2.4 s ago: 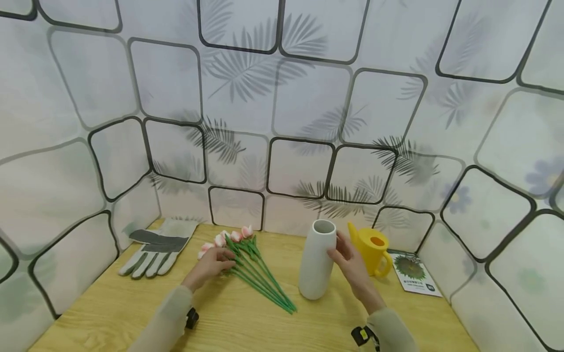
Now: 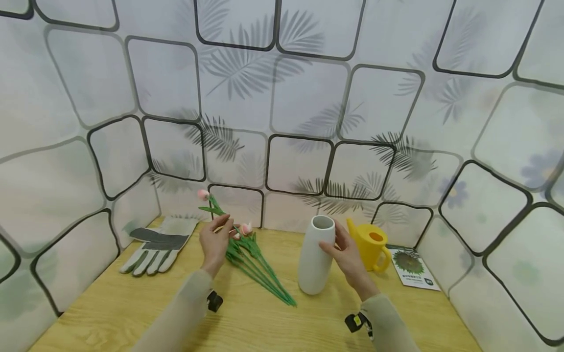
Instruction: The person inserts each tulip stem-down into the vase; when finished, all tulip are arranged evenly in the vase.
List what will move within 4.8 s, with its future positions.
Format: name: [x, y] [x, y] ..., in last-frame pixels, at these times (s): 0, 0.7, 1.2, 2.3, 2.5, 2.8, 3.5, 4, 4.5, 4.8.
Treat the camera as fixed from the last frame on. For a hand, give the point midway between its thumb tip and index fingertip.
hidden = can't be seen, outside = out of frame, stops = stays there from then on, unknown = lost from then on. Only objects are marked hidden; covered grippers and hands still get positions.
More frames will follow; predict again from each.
pink tulip with green stem: [224, 221] [237, 202] [242, 192] [269, 173] [278, 171] [290, 173] [323, 200] [328, 212] [328, 221] [327, 222]
left hand: [232, 216] [241, 196] [244, 185] [276, 171] [282, 170] [295, 177] [324, 202] [327, 213] [321, 213] [316, 212]

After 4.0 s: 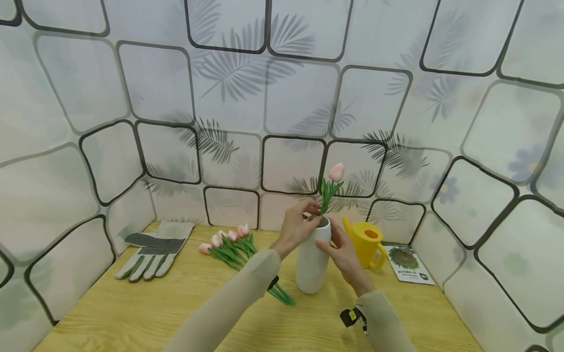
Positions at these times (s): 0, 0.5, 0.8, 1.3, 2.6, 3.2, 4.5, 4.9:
pink tulip with green stem: [237, 268] [237, 268] [237, 268] [237, 268] [237, 268] [233, 270] [233, 238] [233, 224]
left hand: [321, 212] [316, 212] [311, 211] [289, 220] [237, 258] [237, 266] [229, 229] [233, 216]

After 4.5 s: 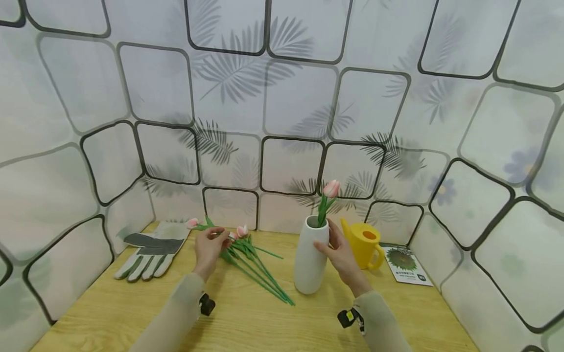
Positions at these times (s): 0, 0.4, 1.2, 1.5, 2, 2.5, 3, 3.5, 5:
pink tulip with green stem: [231, 239] [232, 225] [237, 202] [239, 194] [249, 184] [265, 176] [284, 179] [305, 197] [313, 217]
left hand: [228, 230] [232, 217] [236, 193] [241, 186] [254, 177] [272, 173] [293, 183] [309, 197] [317, 212]

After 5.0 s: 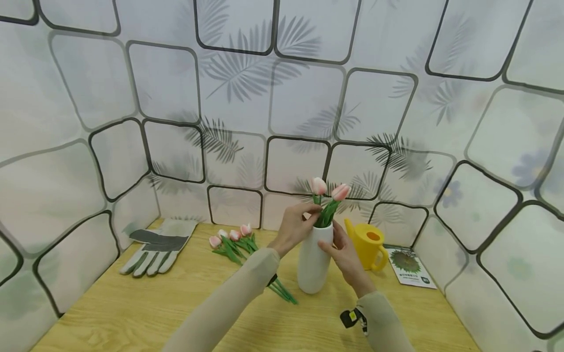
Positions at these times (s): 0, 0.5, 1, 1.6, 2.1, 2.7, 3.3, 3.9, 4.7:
pale pink tulip with green stem: [240, 263] [240, 263] [240, 263] [240, 263] [240, 263] [240, 263] [245, 267] [240, 251] [239, 235]
left hand: [321, 211] [312, 211] [286, 222] [267, 234] [251, 244] [241, 257] [241, 260] [235, 242] [232, 225]

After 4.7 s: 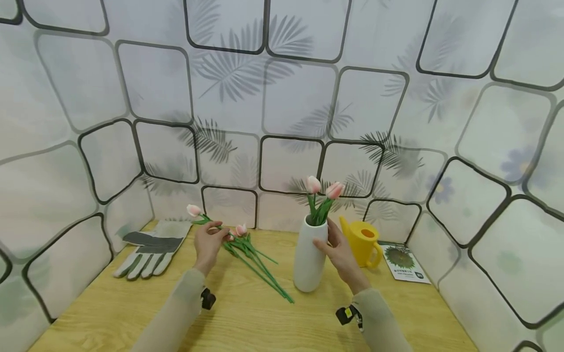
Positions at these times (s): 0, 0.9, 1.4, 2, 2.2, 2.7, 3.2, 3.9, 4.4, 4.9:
pale pink tulip with green stem: [229, 234] [232, 208] [237, 197] [251, 183] [257, 181] [262, 179] [270, 178] [289, 186] [303, 200] [311, 209]
left hand: [227, 225] [230, 200] [236, 188] [253, 176] [259, 175] [267, 174] [279, 177] [296, 187] [309, 201] [311, 208]

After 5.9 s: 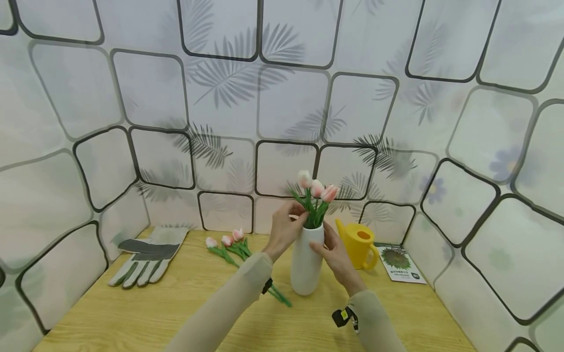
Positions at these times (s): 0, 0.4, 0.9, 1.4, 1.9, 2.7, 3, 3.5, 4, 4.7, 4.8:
left hand: [307, 210] [307, 212] [306, 214] [299, 216] [281, 223] [250, 239] [243, 245] [231, 257] [229, 259] [230, 255] [230, 254]

